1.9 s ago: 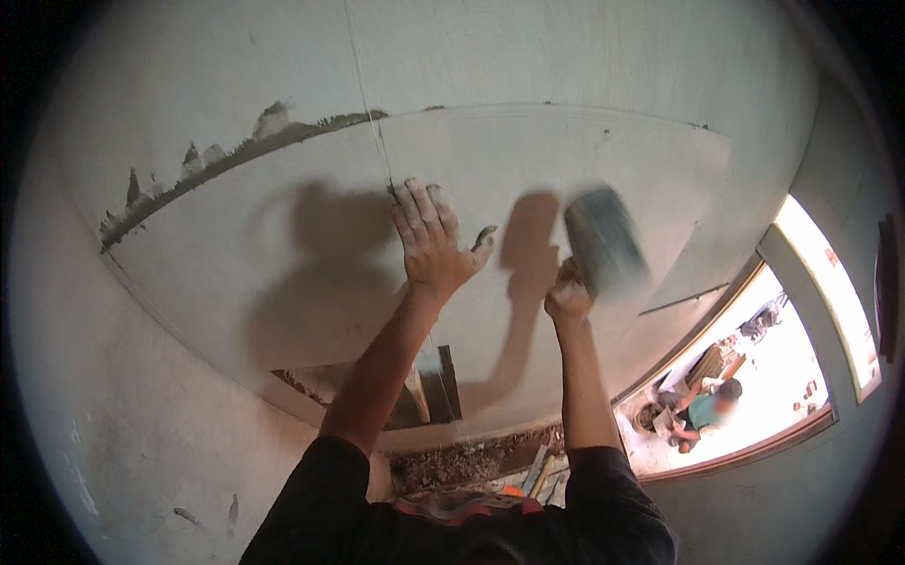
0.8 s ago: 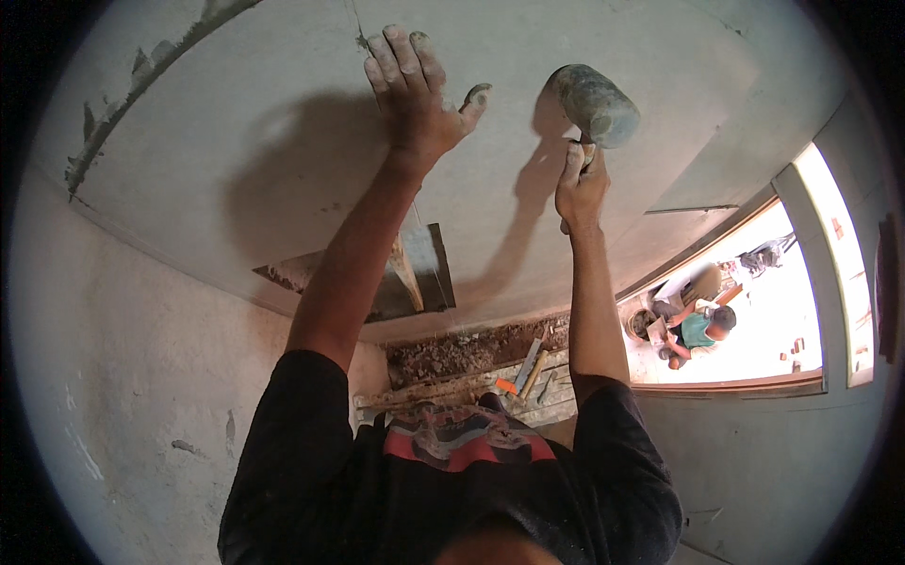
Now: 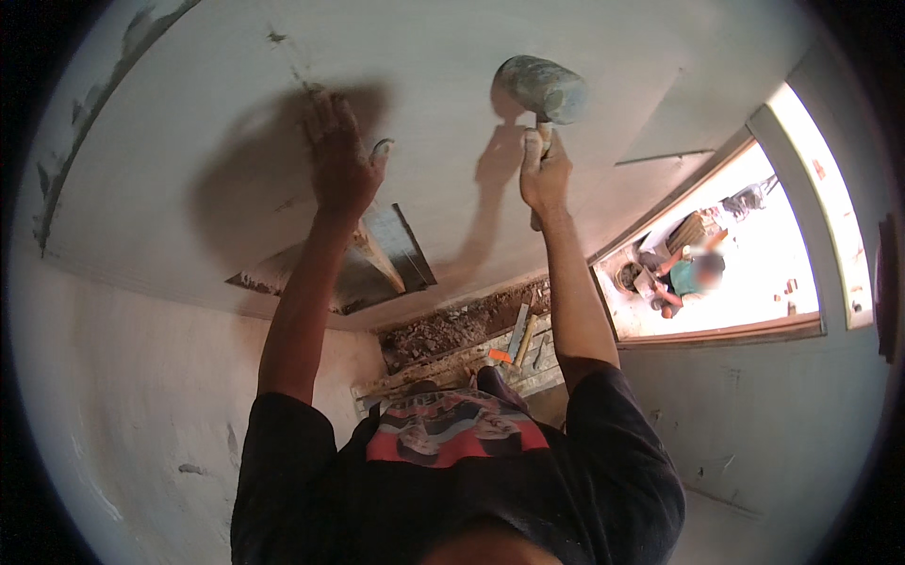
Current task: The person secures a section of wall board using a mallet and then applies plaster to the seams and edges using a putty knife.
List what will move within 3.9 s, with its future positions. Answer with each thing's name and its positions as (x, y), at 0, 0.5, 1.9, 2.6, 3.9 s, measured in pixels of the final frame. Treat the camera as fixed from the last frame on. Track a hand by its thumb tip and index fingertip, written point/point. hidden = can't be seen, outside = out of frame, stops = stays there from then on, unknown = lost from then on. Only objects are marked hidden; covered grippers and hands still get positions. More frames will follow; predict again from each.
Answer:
rubber mallet with wooden handle: (542, 102) (536, 197) (534, 210) (533, 209) (516, 239)
left hand: (387, 141)/(342, 97) (429, 227)/(412, 204) (397, 224)/(394, 225) (401, 224)/(392, 226) (240, 34)/(205, 8)
right hand: (532, 130)/(533, 124) (525, 221)/(522, 231) (516, 219)/(502, 224) (511, 222)/(503, 224) (503, 273)/(508, 282)

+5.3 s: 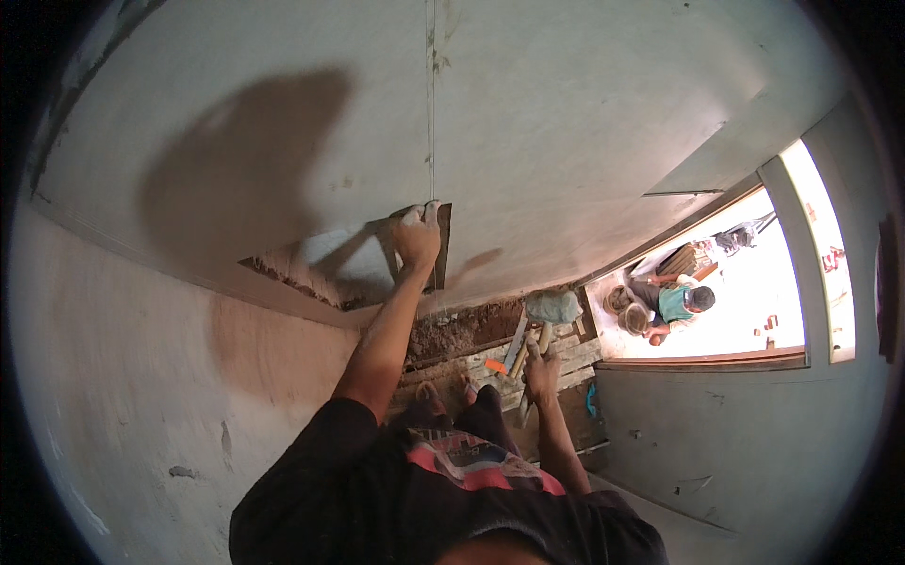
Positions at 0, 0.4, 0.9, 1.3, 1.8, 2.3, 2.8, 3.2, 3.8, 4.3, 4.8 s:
rubber mallet with wooden handle: (550, 318) (555, 322) (563, 326) (545, 368) (559, 373) (549, 379) stops
putty knife with green handle: (537, 361) (537, 361) (537, 361) (537, 361) (537, 361) (537, 361) (535, 352) (582, 135) hidden outside outside
left hand: (432, 204)/(423, 227) (435, 202)/(424, 222) (441, 275)/(436, 284) (428, 411)/(413, 402) (425, 423)/(402, 405) (426, 413)/(404, 398) (424, 366)/(409, 359) (311, 42)/(262, 3) outside stops
right hand: (531, 341)/(532, 351) (537, 347)/(539, 353) (550, 351)/(550, 358) (541, 380)/(543, 387) (549, 380)/(558, 373) (524, 380)/(531, 381) (535, 358)/(537, 360) (627, 160)/(644, 148) unknown

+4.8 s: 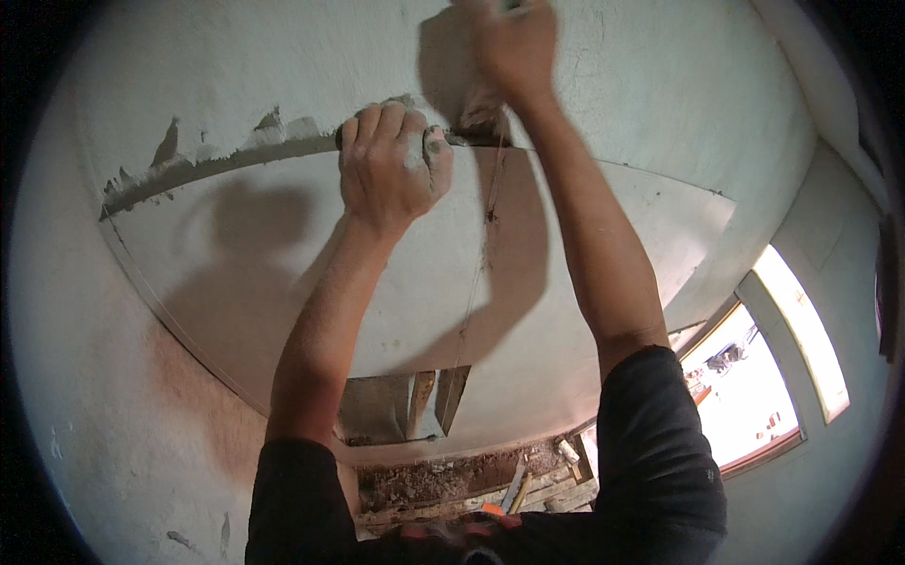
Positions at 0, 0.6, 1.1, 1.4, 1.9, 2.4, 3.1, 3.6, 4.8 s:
putty knife with green handle: (482, 102) (498, 34) (637, 163) (540, 207) (501, 190) (500, 146) (597, 109) (610, 138) (653, 269)
left hand: (432, 135)/(420, 130) (444, 130)/(433, 125) (433, 132)/(423, 123) (428, 142)/(417, 124) (437, 159)/(424, 134) (452, 161)/(429, 124) (496, 189)/(484, 142) (499, 160)/(484, 131) (496, 169)/(492, 135)
right hand: outside outside (681, 215)/(675, 214) (560, 274)/(567, 234) (503, 257)/(508, 215) (514, 148)/(523, 151) (645, 142)/(621, 120) (663, 173)/(638, 151) (678, 302)/(661, 283)

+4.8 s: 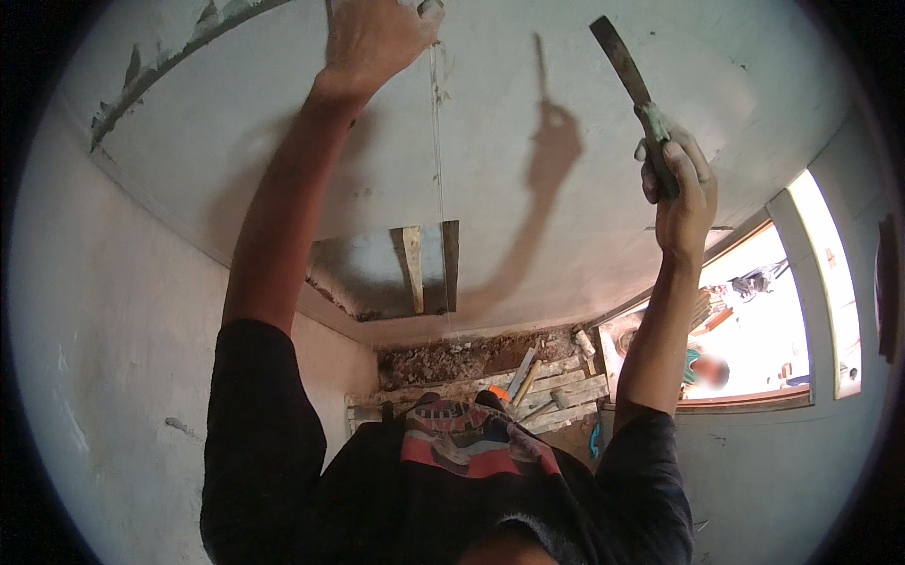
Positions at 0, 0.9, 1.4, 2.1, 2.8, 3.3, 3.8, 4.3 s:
putty knife with green handle: (645, 110) (592, 194) (498, 266) (375, 300) (342, 252) (323, 237) (320, 226) (305, 224)
left hand: outside outside (275, 165)/(254, 146) (301, 275)/(276, 269) (296, 263)/(270, 262) stops
right hand: (672, 142)/(651, 122) (613, 215)/(597, 199) (521, 284)/(510, 276) (386, 318)/(383, 310) (348, 266)/(339, 254) (316, 244)/(316, 233) (304, 237)/(301, 230) (301, 230)/(298, 222)

